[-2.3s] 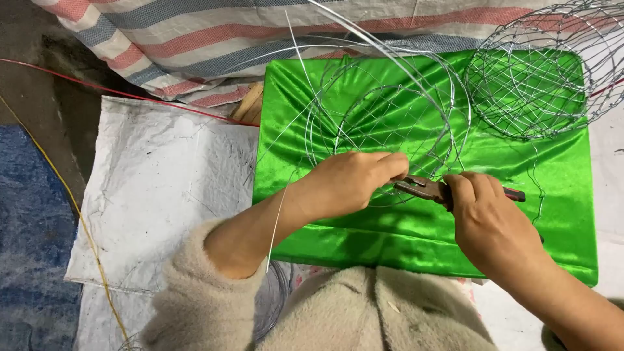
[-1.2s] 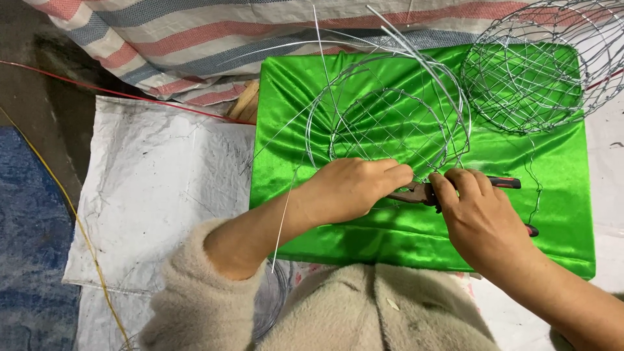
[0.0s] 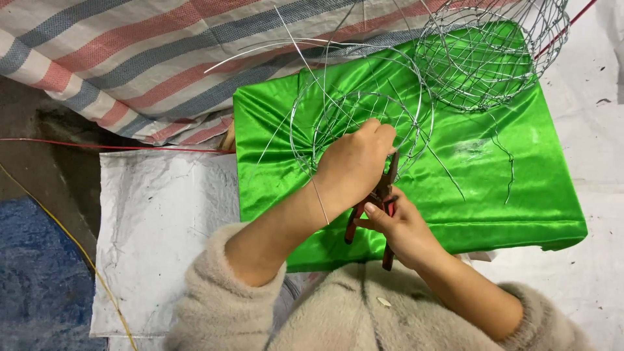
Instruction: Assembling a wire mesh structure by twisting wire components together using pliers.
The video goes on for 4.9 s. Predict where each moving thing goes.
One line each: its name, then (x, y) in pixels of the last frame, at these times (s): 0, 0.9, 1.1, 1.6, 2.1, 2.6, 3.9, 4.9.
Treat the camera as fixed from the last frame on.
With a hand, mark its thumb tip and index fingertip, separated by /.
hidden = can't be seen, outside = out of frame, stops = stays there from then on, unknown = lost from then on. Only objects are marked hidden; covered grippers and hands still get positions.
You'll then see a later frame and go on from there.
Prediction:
red and black pliers: (381, 195) (372, 195) (370, 195) (367, 196) (363, 197) (370, 196) (374, 192) (454, 216)
unfinished wire basket frame with loose ends: (363, 122) (354, 121) (353, 122) (343, 122) (340, 123) (344, 122) (344, 123) (352, 131)
left hand: (394, 146)/(382, 150) (379, 143)/(374, 150) (379, 144)/(373, 150) (373, 149)/(370, 154) (368, 144)/(369, 153) (367, 142)/(372, 150) (370, 138)/(375, 146) (376, 167)/(387, 164)
right hand: (365, 204)/(366, 189) (366, 206)/(368, 194) (365, 206)/(365, 198) (364, 202)/(367, 200) (360, 208)/(361, 200) (366, 202)/(369, 202) (366, 198)/(368, 198) (446, 228)/(433, 204)

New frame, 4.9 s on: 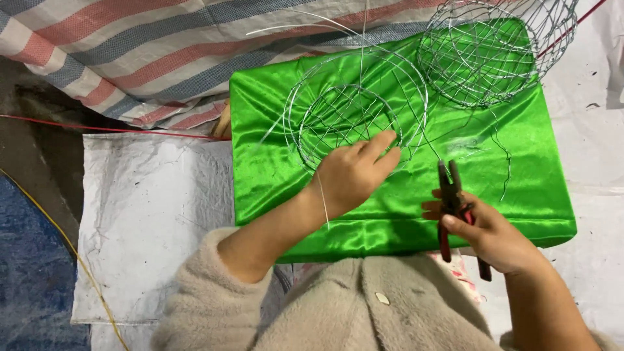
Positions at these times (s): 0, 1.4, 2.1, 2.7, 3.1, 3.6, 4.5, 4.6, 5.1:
red and black pliers: (456, 207) (492, 187) stops
unfinished wire basket frame with loose ends: (356, 117) (345, 114) (344, 120) (346, 120) (358, 122) (364, 125) (359, 131) stops
left hand: (379, 155)/(391, 152) (350, 155)/(348, 159) (356, 166)/(356, 169) (361, 170)/(358, 166) (256, 123)/(254, 111) (330, 72)/(350, 57) (337, 76)/(336, 65) (342, 68)/(335, 66) (331, 84)/(331, 72)
right hand: (444, 220)/(432, 196) (384, 134)/(372, 135) (390, 138)/(377, 153) (388, 139)/(381, 151) (433, 151)/(451, 130) (419, 152)/(444, 114) (413, 156)/(429, 123) stops

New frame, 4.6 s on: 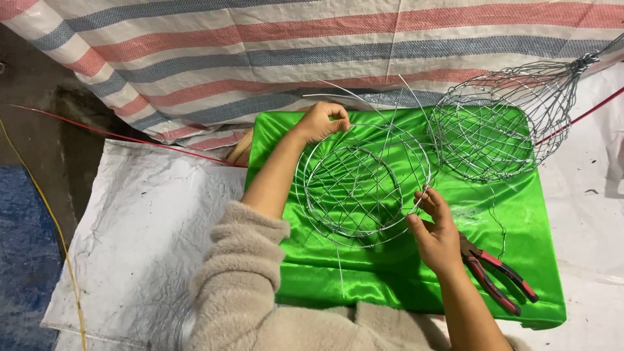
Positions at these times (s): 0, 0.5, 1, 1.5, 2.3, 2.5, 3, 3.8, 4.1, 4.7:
unfinished wire basket frame with loose ends: (363, 184) (361, 186) (362, 186) (360, 187) (361, 182) (359, 182) (356, 183) (361, 180) (377, 166) (372, 147)
left hand: (355, 127)/(350, 123) (343, 139)/(345, 128) (351, 139)/(350, 127) (366, 147)/(380, 126) (364, 95)/(376, 93) (376, 127)/(376, 115) (375, 99)/(382, 96) (294, 154)/(306, 143) (267, 149)/(301, 128) (284, 164)/(289, 149)
right hand: (410, 217)/(429, 188) (409, 217)/(428, 190) (412, 217)/(429, 192) (409, 219)/(426, 196) (402, 221)/(421, 201) (403, 221)/(420, 201) (401, 220)/(417, 200) (401, 204)/(422, 175) (457, 157)/(449, 155) (436, 160)/(440, 158)

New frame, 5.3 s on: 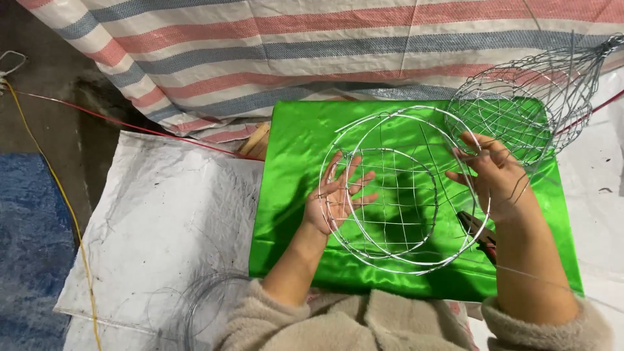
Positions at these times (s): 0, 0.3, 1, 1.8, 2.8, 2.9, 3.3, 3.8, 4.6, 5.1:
unfinished wire basket frame with loose ends: (400, 191) (397, 183) (393, 201) (396, 204) (407, 198) (406, 201) (403, 204) (399, 197) (381, 187) (385, 179)
left hand: (341, 183)/(341, 152) (342, 190)/(335, 161) (313, 192)/(331, 183) (324, 186)/(336, 188) (325, 196)/(335, 192) (326, 197)/(337, 195) (320, 201)/(333, 199) (325, 192)/(349, 190) (339, 198)/(347, 192) (340, 197)/(350, 195)
right hand: (478, 155)/(470, 138) (476, 162)/(463, 147) (448, 189)/(444, 160) (445, 190)/(446, 168) (495, 173)/(461, 153) (487, 172)/(457, 158) (489, 171)/(461, 169) (490, 141)/(459, 148) (419, 231)/(466, 173) (428, 205)/(454, 172)

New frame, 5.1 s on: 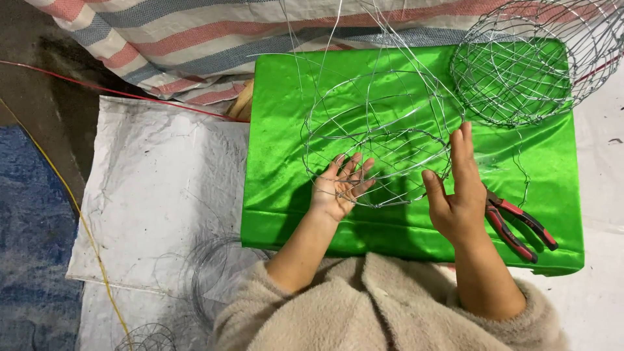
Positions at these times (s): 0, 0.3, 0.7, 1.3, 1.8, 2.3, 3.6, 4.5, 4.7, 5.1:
unfinished wire basket frame with loose ends: (380, 141) (376, 142) (378, 142) (374, 145) (359, 157) (368, 158) (374, 154) (376, 151) (378, 152) (369, 153)
left hand: (333, 161)/(343, 159) (330, 162)/(340, 160) (327, 159)/(336, 152) (315, 153)/(327, 150) (371, 201)/(362, 174) (369, 191)/(374, 177) (363, 174)/(362, 153) (348, 163)/(351, 162) (343, 163)/(327, 127) (393, 151)/(394, 148)
right hand: (427, 171)/(459, 134) (429, 175)/(449, 141) (450, 172)/(466, 137) (433, 183)/(436, 156) (399, 201)/(400, 168) (400, 212)/(391, 189) (400, 197)/(417, 172) (418, 185)/(423, 160) (417, 189)/(421, 163) (393, 211)/(423, 162)

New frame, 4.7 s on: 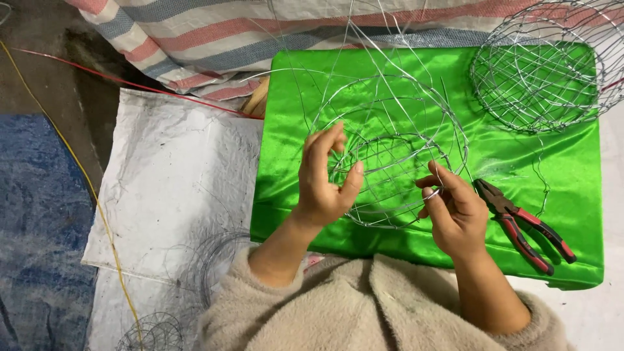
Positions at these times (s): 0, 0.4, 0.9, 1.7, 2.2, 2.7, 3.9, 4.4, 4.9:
unfinished wire basket frame with loose ends: (390, 153) (382, 153) (386, 154) (368, 153) (370, 151) (372, 152) (378, 148) (379, 146) (372, 149)
left hand: (354, 162)/(340, 126) (406, 152)/(407, 150) (408, 199)/(430, 191) (400, 220)/(360, 207) (380, 224)/(340, 206) (409, 246)/(386, 205) (375, 176)/(393, 162) (387, 171)/(370, 155) (383, 183)/(360, 172)
right hand: (428, 192)/(434, 166) (403, 213)/(436, 165) (419, 187)/(421, 177) (389, 186)/(386, 192) (403, 175)/(395, 187) (403, 187)/(402, 191) (391, 204)/(397, 193) (394, 206)/(392, 194) (392, 207)/(388, 198)

